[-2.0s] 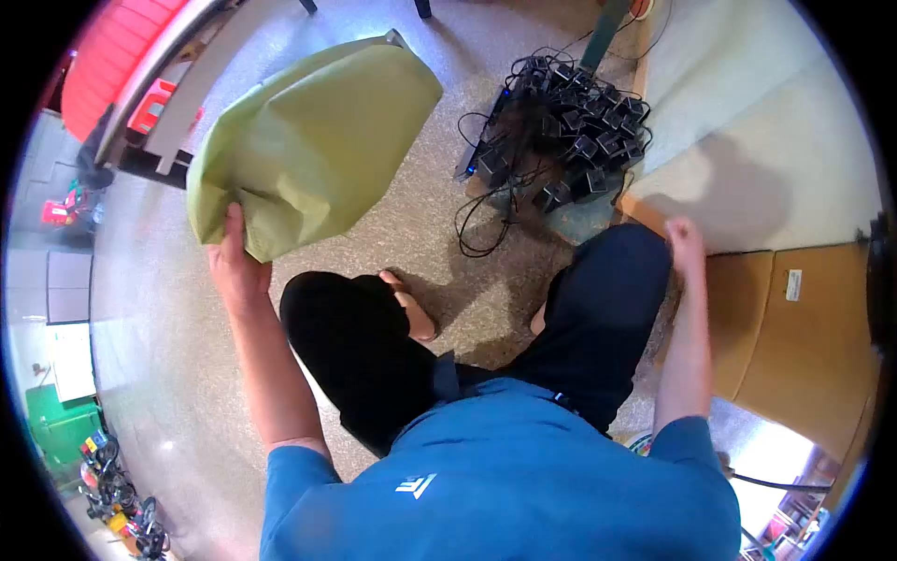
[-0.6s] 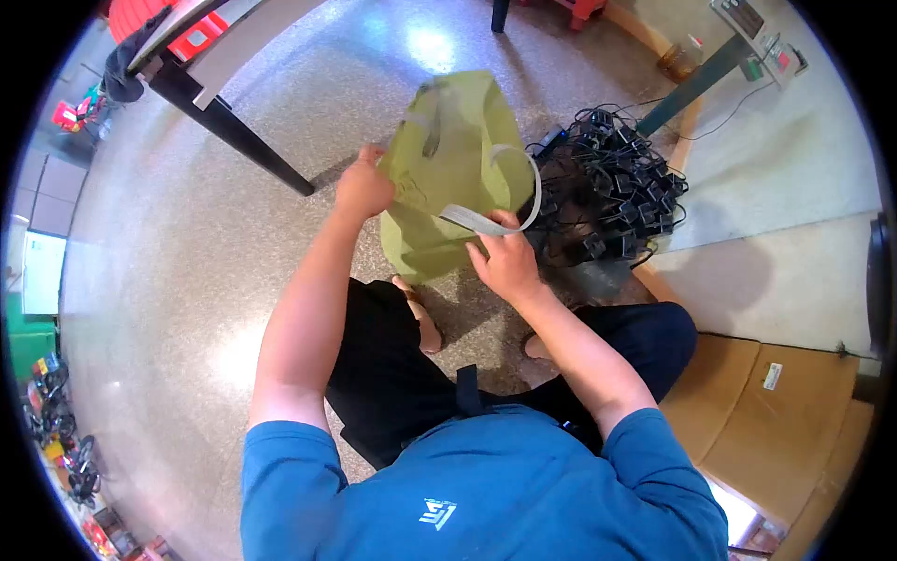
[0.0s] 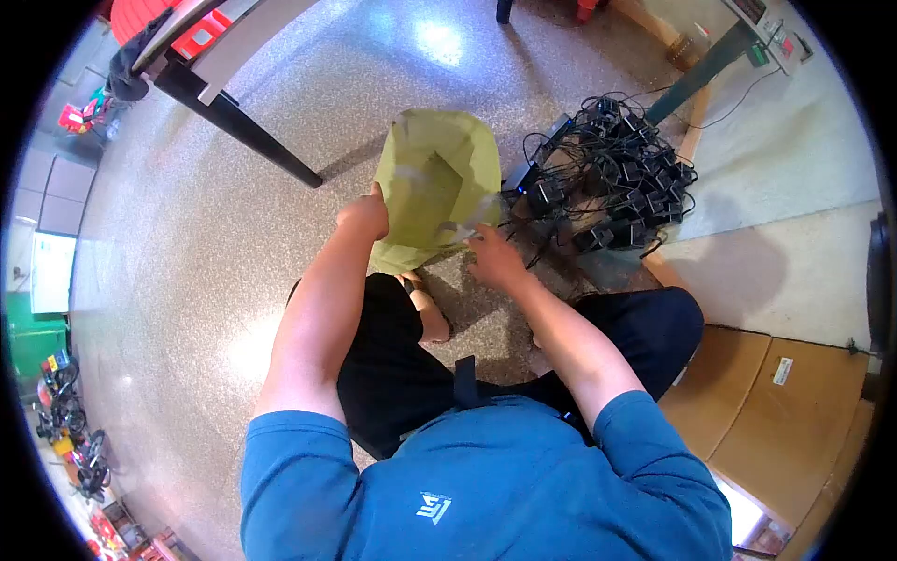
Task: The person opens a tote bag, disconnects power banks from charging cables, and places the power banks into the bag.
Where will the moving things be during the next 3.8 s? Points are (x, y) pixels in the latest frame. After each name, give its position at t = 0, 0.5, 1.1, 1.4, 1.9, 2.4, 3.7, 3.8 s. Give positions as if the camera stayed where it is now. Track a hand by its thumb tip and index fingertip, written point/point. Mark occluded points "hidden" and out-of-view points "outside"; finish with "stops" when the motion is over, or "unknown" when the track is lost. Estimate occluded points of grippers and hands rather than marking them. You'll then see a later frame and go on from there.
green tote bag: (436, 185) (421, 186) (404, 195) (409, 204) (409, 226) (415, 223) (417, 214) (417, 214)
dark gray power bank: (545, 194) (545, 194) (545, 194) (545, 194) (545, 194) (545, 194) (554, 217) (558, 219)
left hand: (373, 226)/(372, 182) (348, 182)/(347, 182) (342, 185)/(337, 173) (379, 209)/(368, 162) (355, 155)/(344, 167) (354, 165)/(341, 157) (546, 242)/(523, 201) (559, 244)/(534, 203)
right hand: (475, 266)/(468, 238) (430, 270)/(426, 265) (443, 233)/(430, 213) (431, 249)/(431, 249) (438, 300)/(440, 300) (452, 283)/(448, 277) (557, 215)/(573, 225) (560, 211)/(573, 224)

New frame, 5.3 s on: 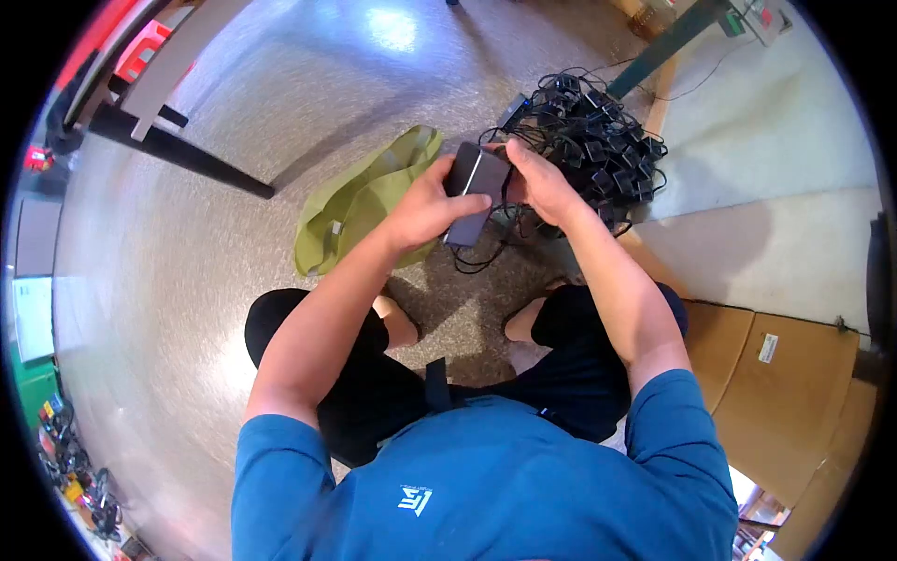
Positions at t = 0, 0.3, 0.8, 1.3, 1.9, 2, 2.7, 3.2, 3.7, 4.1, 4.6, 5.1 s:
green tote bag: (359, 203) (359, 203) (355, 216) (361, 228) (358, 236) (358, 238) (365, 246) (361, 241) (358, 241) (354, 235) stops
dark gray power bank: (475, 191) (471, 187) (381, 212) (426, 274) (396, 242) (393, 239) (414, 256) (410, 246) (410, 232) stops
left hand: (487, 197)/(468, 164) (481, 228)/(450, 180) (321, 207)/(313, 176) (261, 199)/(261, 194) (272, 244)/(271, 231) (274, 247)/(273, 232) (275, 247)/(275, 235) (262, 236)/(259, 228) (269, 230)/(263, 223) (255, 221)/(256, 218) (263, 224)/(243, 201) (493, 299)/(481, 260)
right hand: (508, 142)/(487, 147) (455, 185)/(458, 171) (367, 221)/(376, 187) (436, 286)/(429, 260) (376, 220)/(381, 236) (378, 216)/(384, 229) (404, 226)/(413, 217) (408, 208)/(413, 205) (386, 253)/(387, 248) (424, 261)/(426, 262) (551, 254)/(557, 250) (551, 245)/(568, 227)

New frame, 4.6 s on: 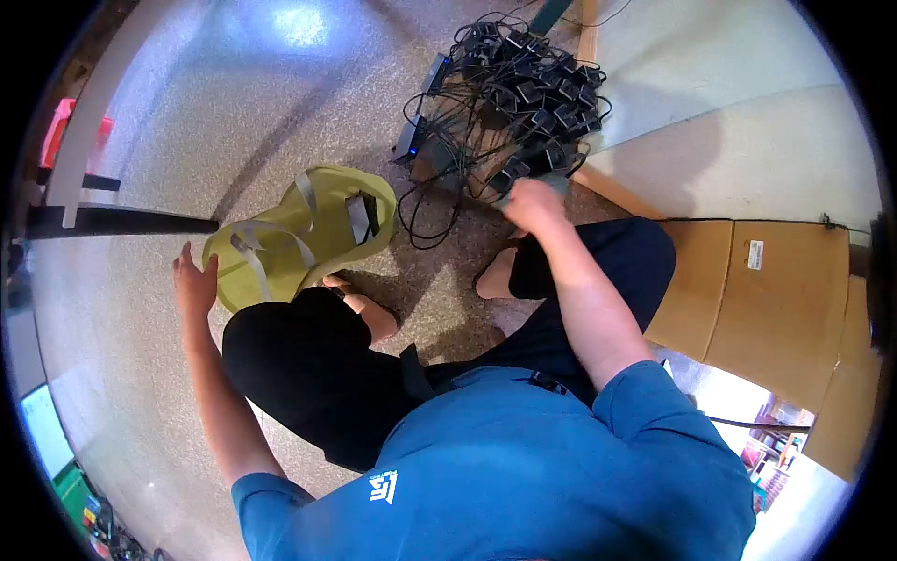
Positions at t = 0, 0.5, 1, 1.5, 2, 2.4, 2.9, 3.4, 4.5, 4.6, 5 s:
dark gray power bank: (506, 177) (504, 176) (452, 258) (445, 268) (454, 266) (452, 269) (481, 302) (448, 272) (348, 234) (343, 234) (336, 230)
left hand: (210, 257)/(185, 241) (453, 266)/(431, 229) (476, 251)/(461, 237) (426, 231)/(465, 238) (427, 226)/(474, 238) (424, 225)/(474, 240) (512, 289)/(495, 272) (458, 302)/(447, 245) (354, 214)/(360, 215) (341, 210)/(350, 215) (339, 211)/(343, 214)
right hand: (506, 201)/(512, 195) (505, 192)/(518, 169) (465, 212)/(478, 230) (448, 206)/(443, 213) (452, 203)/(448, 213) (448, 205)/(445, 214) (503, 164)/(505, 158) (456, 209)/(441, 195) (388, 229)/(387, 208) (386, 235)/(384, 209) (393, 253)/(385, 218)

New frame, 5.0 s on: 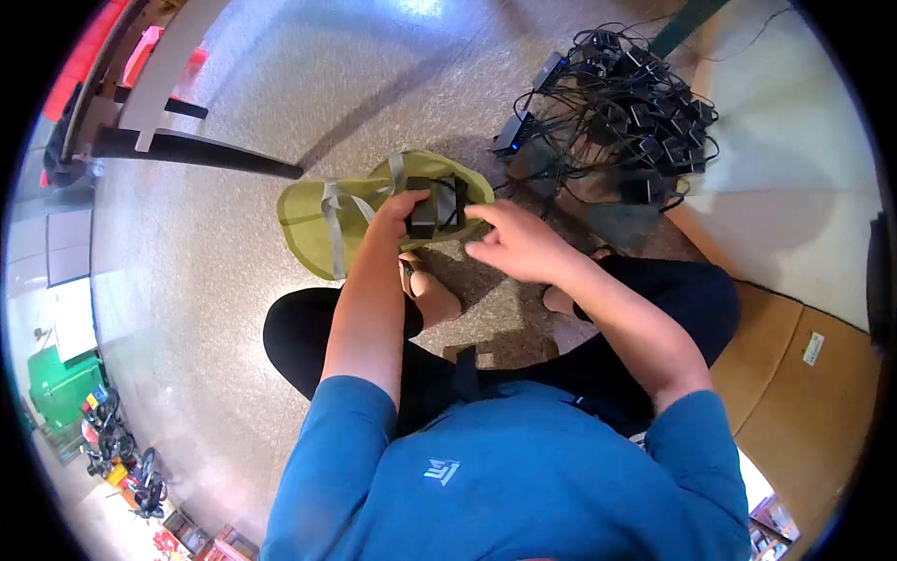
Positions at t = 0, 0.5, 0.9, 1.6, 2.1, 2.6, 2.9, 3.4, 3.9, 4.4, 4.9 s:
dark gray power bank: (422, 206) (430, 187) (432, 208) (433, 204) stops
dark gray power bank: (643, 188) (643, 188) (643, 188) (643, 188) (648, 189) (587, 241) (554, 254) (551, 251) (555, 248) (559, 245) (541, 254)
left hand: (428, 189)/(432, 193) (437, 178)/(434, 179) (438, 196)/(427, 194) (442, 206)/(428, 218) (460, 166)/(450, 162) (595, 273)/(574, 228) (577, 253)/(556, 229) (580, 256)/(547, 227) (582, 256)/(545, 233) (580, 254)/(541, 232) (559, 233)/(557, 243)
right hand: (476, 252)/(476, 213) (538, 275)/(531, 250) (545, 277)/(538, 249) (560, 259)/(563, 241) (648, 201)/(667, 201) (610, 229)/(626, 239) (599, 229)/(615, 240) (581, 212)/(578, 221) (585, 202)/(582, 215) (585, 200)/(580, 214) (628, 199)/(629, 204)

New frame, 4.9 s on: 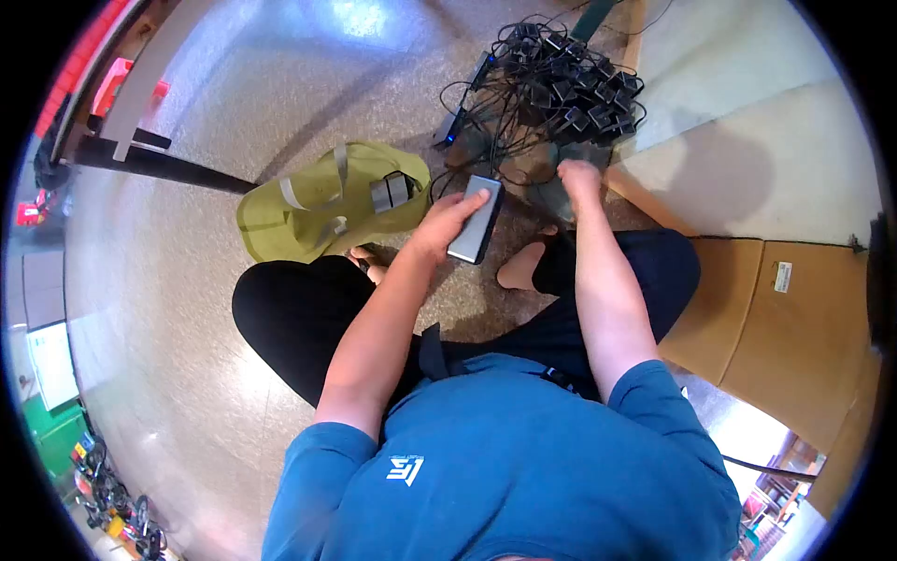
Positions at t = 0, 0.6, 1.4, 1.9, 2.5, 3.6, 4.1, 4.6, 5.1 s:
dark gray power bank: (475, 220) (372, 181) (364, 202) (363, 208) (367, 215) hidden hidden (360, 199) (360, 199)
dark gray power bank: (570, 122) (570, 122) (570, 122) (570, 122) (570, 122) (566, 123) (568, 129) (526, 207) (494, 226)
left hand: (483, 191)/(488, 205) (395, 173)/(370, 164) (376, 192)/(353, 190) (372, 193)/(352, 192) (369, 203)/(356, 214) (375, 165)/(360, 160) (477, 213)/(473, 191) (541, 224)/(512, 188) (486, 190)/(516, 206)
right hand: (558, 165)/(560, 171) (519, 168)/(527, 149) (508, 185)/(510, 165) (498, 181)/(498, 159) (498, 185)/(497, 164) (579, 128)/(590, 107) (574, 139)/(587, 125) (542, 182)/(563, 185) (504, 164)/(504, 174)

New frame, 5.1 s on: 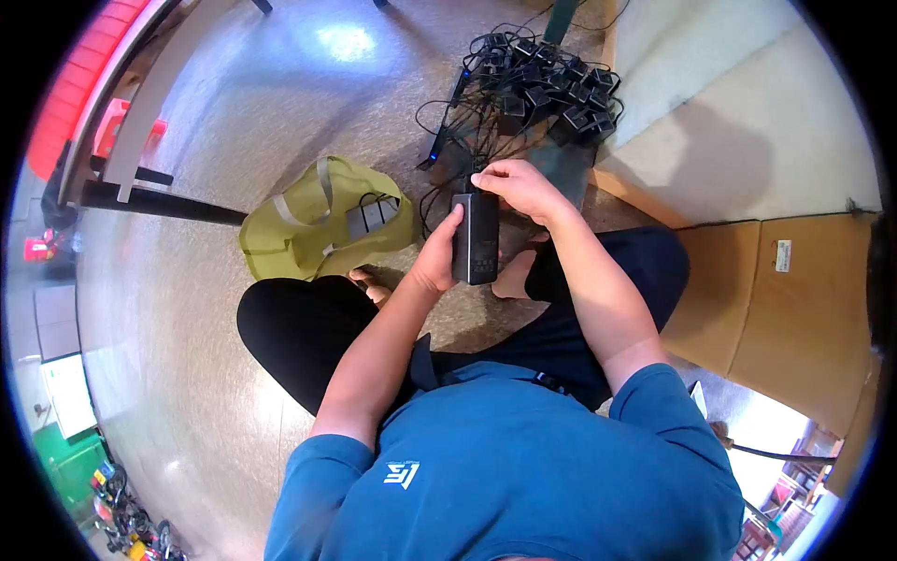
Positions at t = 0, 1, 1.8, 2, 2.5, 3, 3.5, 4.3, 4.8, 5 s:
dark gray power bank: (475, 238) (469, 221) (454, 228) (448, 217) (438, 230) (326, 216) (335, 227) (342, 232) stops
left hand: (459, 205)/(491, 218) (494, 223)/(462, 219) (451, 212)/(461, 207) (473, 225)/(437, 189) (457, 229)/(430, 188) (346, 206)/(328, 182) (350, 212)/(324, 203) (350, 216)/(342, 231) (356, 198)/(346, 201) (378, 183)/(365, 180)
right hand: (474, 178)/(477, 188) (472, 168)/(477, 183) (527, 150)/(540, 130) (459, 188)/(465, 156) (456, 162)/(440, 185) (471, 160)/(466, 152) (480, 188)/(476, 168) (477, 182)/(472, 162) (492, 168)/(495, 156) (540, 154)/(544, 155)

